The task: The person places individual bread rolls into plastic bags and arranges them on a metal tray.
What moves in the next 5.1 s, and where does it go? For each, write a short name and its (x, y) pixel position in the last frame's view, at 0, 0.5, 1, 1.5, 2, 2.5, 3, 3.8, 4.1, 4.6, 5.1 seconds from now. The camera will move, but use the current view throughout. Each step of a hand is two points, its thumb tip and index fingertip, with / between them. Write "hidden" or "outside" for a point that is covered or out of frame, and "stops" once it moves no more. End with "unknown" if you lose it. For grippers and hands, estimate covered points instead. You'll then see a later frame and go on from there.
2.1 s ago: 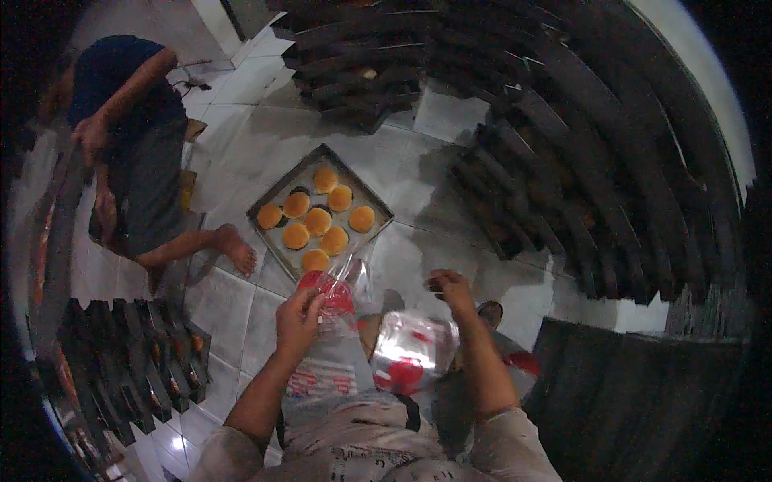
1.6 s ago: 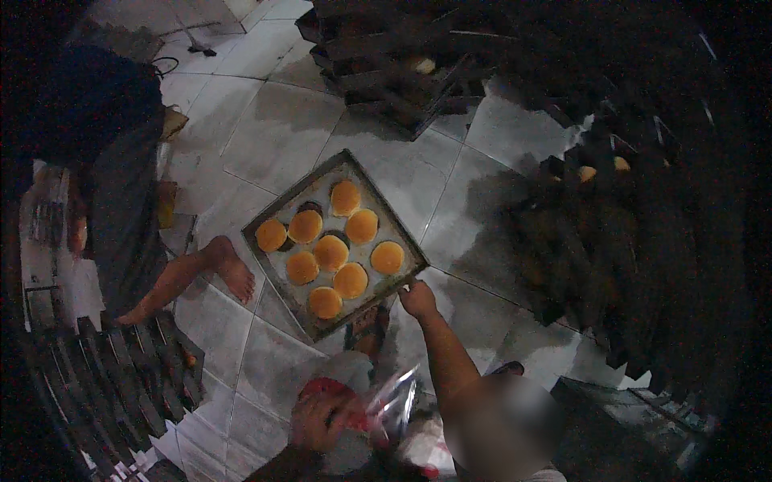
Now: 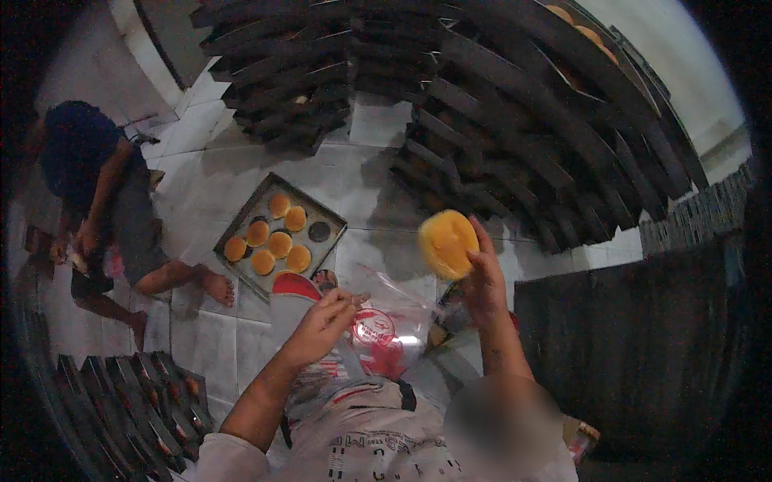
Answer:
golden bread roll: (448, 245) (392, 301) (393, 299) (373, 323) (381, 332) (389, 341) (390, 346) (391, 353) (384, 337) (371, 318) (323, 335)
clear plastic bag with red logo: (386, 325) (388, 322) (390, 290) (377, 316) (381, 342) (389, 333) (387, 357) (390, 351) (385, 334) (369, 317) (325, 338)
left hand: (355, 312)/(361, 306) (357, 311)/(376, 296) (351, 295)/(363, 282) (359, 304)/(368, 298) (387, 341)/(384, 333) (393, 331)/(396, 330) (402, 354)/(400, 343) (402, 344)/(402, 336) (384, 333)/(387, 329) (308, 300)/(323, 298) (295, 355)/(294, 362)
right hand: (473, 251)/(469, 221) (427, 304)/(426, 293) (422, 293)/(419, 283) (411, 295)/(406, 288) (391, 330)/(381, 310) (495, 312)/(497, 314) (405, 354)/(413, 347) (413, 339)/(409, 332) (471, 311)/(475, 311) (378, 286)/(375, 276) (349, 328)/(358, 336)

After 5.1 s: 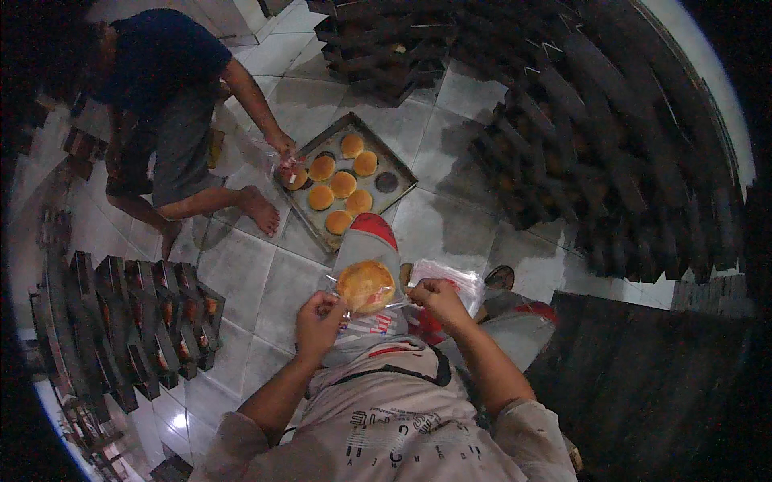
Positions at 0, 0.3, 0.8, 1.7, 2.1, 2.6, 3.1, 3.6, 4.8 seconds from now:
golden bread roll: (365, 287) (381, 274) (383, 182) stops
golden bread roll: (358, 202) (358, 202) (358, 202) (358, 202) (358, 202) (350, 197) (377, 191) (414, 167) (465, 298)
golden bread roll: (339, 222) (339, 222) (339, 222) (339, 222) (339, 222) (339, 222) (362, 208) (369, 206) (369, 206)
clear plastic bag with red logo: (365, 290) (381, 278) (383, 182) stops
clear plastic bag with red logo: hidden hidden hidden (391, 244) (380, 244) (383, 239) (386, 235) (389, 230) (453, 315)
left hand: (344, 302)/(340, 308) (343, 289)/(343, 295) (429, 286)/(426, 281) (375, 236)/(373, 233) (357, 244)/(355, 239) (359, 241)/(357, 236) (367, 244)/(365, 237) (369, 231)/(367, 223) (417, 264)/(433, 251)
right hand: (408, 288)/(412, 298) (408, 285)/(413, 268) (430, 197)/(429, 160) (421, 193)/(419, 201) (374, 217)/(374, 219) (346, 210)/(360, 202) (370, 205)/(379, 188) (424, 173)/(425, 166) (506, 283)/(502, 278)

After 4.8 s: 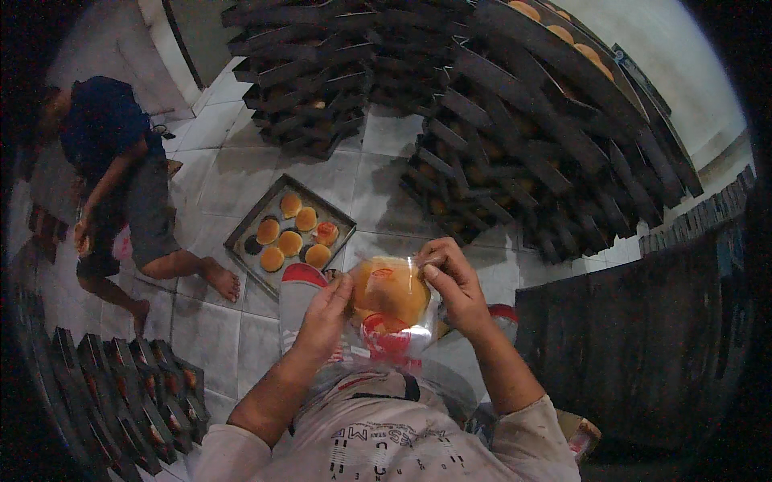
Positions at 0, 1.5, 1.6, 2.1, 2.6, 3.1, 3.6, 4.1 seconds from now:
golden bread roll: (388, 293) (377, 331) (377, 330) (380, 322) (384, 327) (387, 333) (380, 325) (347, 300)
clear plastic bag with red logo: (390, 316) (381, 333) (382, 333) (379, 323) (382, 346) (390, 330) (383, 324) (344, 301)
left hand: (348, 279)/(363, 269) (380, 310)/(377, 304) (386, 312)/(384, 304) (380, 292)/(383, 291) (398, 324)/(396, 314) (389, 303)/(392, 305) (382, 300)/(383, 300) (300, 276)/(311, 275)
right hand: (425, 274)/(422, 272) (389, 297)/(377, 277) (390, 301)/(380, 277) (488, 284)/(488, 289) (402, 324)/(408, 319) (466, 287)/(467, 283) (464, 289)/(466, 288) (377, 254)/(377, 253)

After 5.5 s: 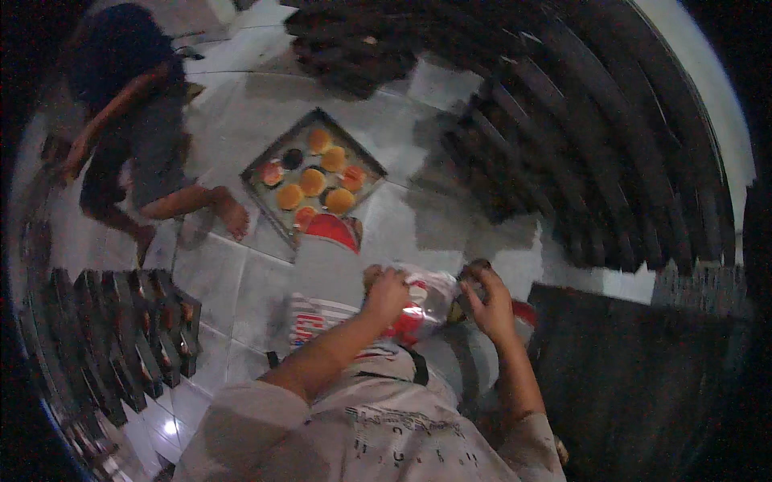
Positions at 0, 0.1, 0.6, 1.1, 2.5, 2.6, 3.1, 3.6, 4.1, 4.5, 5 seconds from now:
golden bread roll: (339, 200) (339, 200) (339, 200) (339, 200) (447, 228) (458, 223) (427, 269) (427, 278) (406, 279) (395, 291) (403, 298)
clear plastic bag with red logo: (419, 302) (410, 304) (415, 300) (349, 291) (355, 260) (360, 268) (396, 300) (409, 280) (400, 266) (394, 281) (396, 306)
left hand: (404, 297)/(401, 290) (400, 293)/(399, 286) (418, 296)/(414, 287) (326, 230)/(329, 223) (344, 232)/(349, 232) (352, 235)/(357, 234) (397, 294)/(412, 284) (413, 280)/(419, 251) (419, 273)/(432, 261) (401, 277)/(409, 275) (422, 318)/(420, 307)
right hand: (462, 288)/(469, 270) (468, 294)/(474, 276) (438, 302)/(441, 283) (379, 196)/(383, 197) (469, 218)/(456, 207) (483, 215)/(467, 202) (464, 299)/(467, 290) (480, 298)/(481, 289) (475, 279)/(478, 271) (464, 280)/(461, 271) (429, 314)/(424, 281)

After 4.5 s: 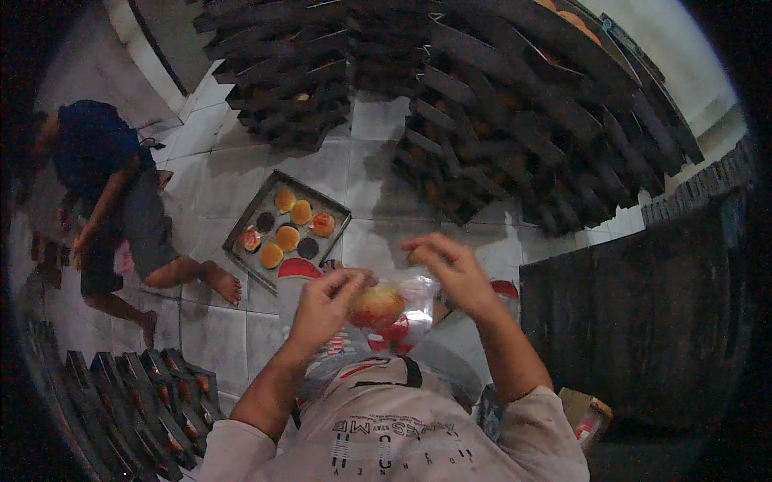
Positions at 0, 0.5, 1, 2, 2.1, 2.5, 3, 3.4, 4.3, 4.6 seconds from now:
golden bread roll: (376, 306) (387, 311) (397, 316) (346, 327) (355, 315) (303, 238) (311, 244) stops
clear plastic bag with red logo: (381, 304) (390, 326) (397, 314) (349, 331) (358, 319) (304, 238) (311, 244) stops
clear plastic bag with red logo: hidden hidden hidden hidden hidden hidden (404, 300) (326, 265) hidden hidden
left hand: (357, 276)/(367, 275) (386, 306)/(383, 298) (381, 288)/(384, 290) (319, 341)/(317, 341) (307, 325)/(309, 324) (377, 299)/(378, 297) (400, 309)/(399, 299) (308, 273)/(309, 270) (299, 274)/(298, 273) (299, 272)/(298, 271)
right hand: (410, 261)/(407, 257) (389, 299)/(379, 276) (491, 287)/(492, 287) (364, 314)/(365, 319) (359, 302)/(362, 295) (327, 256)/(317, 226) (420, 310)/(415, 284) (380, 236)/(385, 239) (308, 218)/(318, 213) (294, 216)/(307, 207)

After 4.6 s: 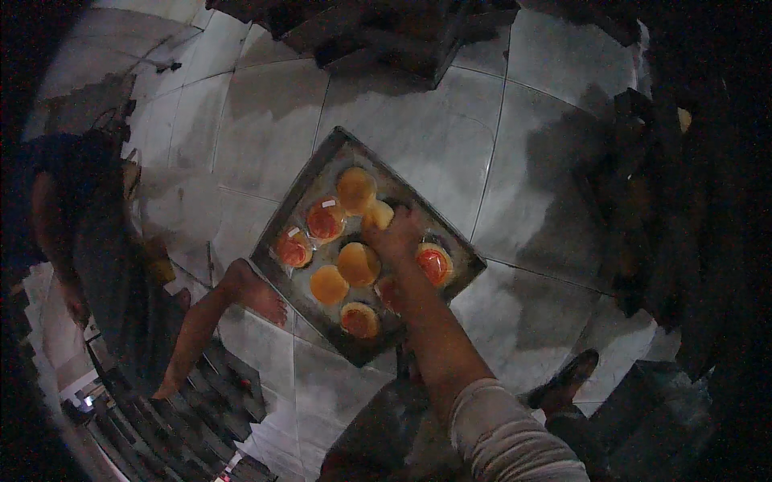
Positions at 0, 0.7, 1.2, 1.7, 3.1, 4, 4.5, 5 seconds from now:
golden bread roll: (379, 217) (464, 335) outside hidden hidden hidden hidden hidden
left hand: (367, 444)/(365, 432) (376, 476)/(376, 464) outside outside outside outside outside outside
right hand: (371, 226)/(398, 207) (449, 333)/(447, 299) outside/(553, 459) unknown

